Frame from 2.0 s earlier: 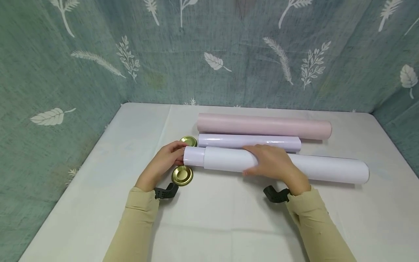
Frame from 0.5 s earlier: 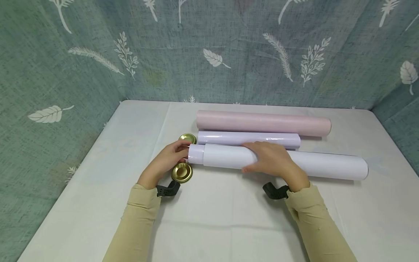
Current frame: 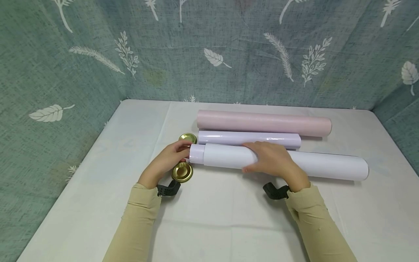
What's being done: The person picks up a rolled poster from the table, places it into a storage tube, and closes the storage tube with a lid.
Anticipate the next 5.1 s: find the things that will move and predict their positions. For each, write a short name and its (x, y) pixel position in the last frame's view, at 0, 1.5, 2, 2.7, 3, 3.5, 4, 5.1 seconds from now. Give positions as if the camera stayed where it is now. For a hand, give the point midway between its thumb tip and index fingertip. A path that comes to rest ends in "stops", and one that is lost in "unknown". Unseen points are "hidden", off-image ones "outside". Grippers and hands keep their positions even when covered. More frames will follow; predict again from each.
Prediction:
left hand: (185, 146) (188, 148) (191, 149) (192, 151) (194, 152) stops

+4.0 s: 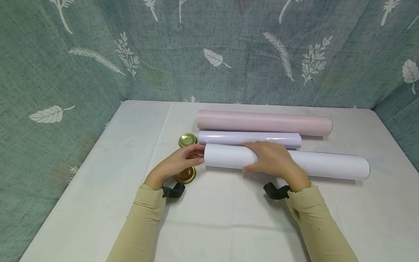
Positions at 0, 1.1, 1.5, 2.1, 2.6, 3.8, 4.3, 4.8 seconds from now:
gold metal lid: (185, 174) (185, 174) (185, 174) (185, 176) (187, 170) (190, 157) (195, 154) (197, 153)
left hand: (198, 154) (196, 153) (187, 154) (180, 166) (181, 161) (185, 156) (189, 154) (191, 154)

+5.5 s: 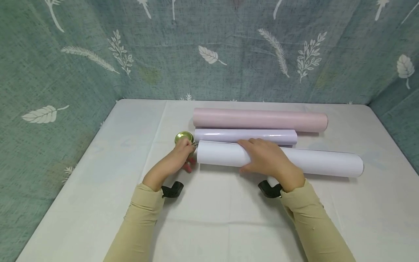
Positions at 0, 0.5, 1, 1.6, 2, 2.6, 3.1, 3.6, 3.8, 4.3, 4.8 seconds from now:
left hand: (185, 148) (186, 143) (193, 141) (188, 137) (189, 140) (190, 138) (190, 140) stops
right hand: (231, 157) (230, 156) (229, 157) (227, 156) (226, 156) (225, 156) (224, 158) stops

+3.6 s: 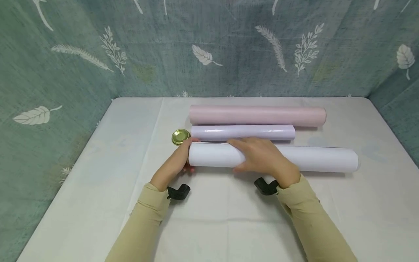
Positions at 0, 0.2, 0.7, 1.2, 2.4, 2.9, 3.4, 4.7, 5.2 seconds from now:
white storage tube: (274, 157) (271, 157) (270, 157) (270, 157) (267, 160) stops
pink storage tube: (257, 116) (257, 116) (257, 116) (257, 116) (257, 116) (257, 116) (257, 116) (256, 111) (262, 108)
rolled lavender poster: (243, 132) (243, 132) (243, 132) (243, 132) (243, 132) (243, 132) (243, 132) (235, 136) (229, 134)
gold metal lid: (189, 154) (186, 154) (185, 153) (186, 154) hidden (178, 158) stops
left hand: (189, 141) (185, 140) (186, 139) (185, 141) (184, 141) (178, 133) (180, 132) (180, 137) (175, 132)
right hand: (223, 157) (221, 157) (220, 156) (220, 156) (215, 152) (226, 135) (234, 117) (234, 113) (249, 111)

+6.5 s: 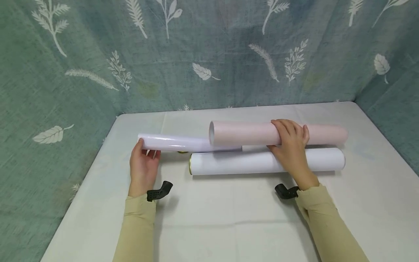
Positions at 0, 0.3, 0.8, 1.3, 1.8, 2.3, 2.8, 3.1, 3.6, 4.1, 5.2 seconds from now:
rolled lavender poster: (191, 144) (187, 143) (191, 142) (191, 141) (187, 140) (180, 141) (163, 139) (163, 140) (154, 138) (153, 138) (161, 138)
left hand: (137, 138) (133, 140) (138, 138) (147, 137) (154, 137) (153, 138) (141, 140) (138, 140) (126, 141) (124, 142) (129, 141)

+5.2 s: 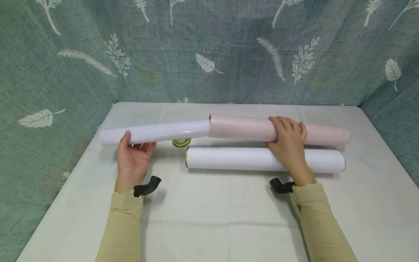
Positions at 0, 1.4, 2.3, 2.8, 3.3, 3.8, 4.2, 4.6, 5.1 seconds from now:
rolled lavender poster: (158, 132) (160, 129) (172, 129) (173, 129) (174, 128) (178, 126) stops
left hand: (124, 132) (118, 129) (123, 131) (120, 130) (115, 131) (121, 129) (126, 128) stops

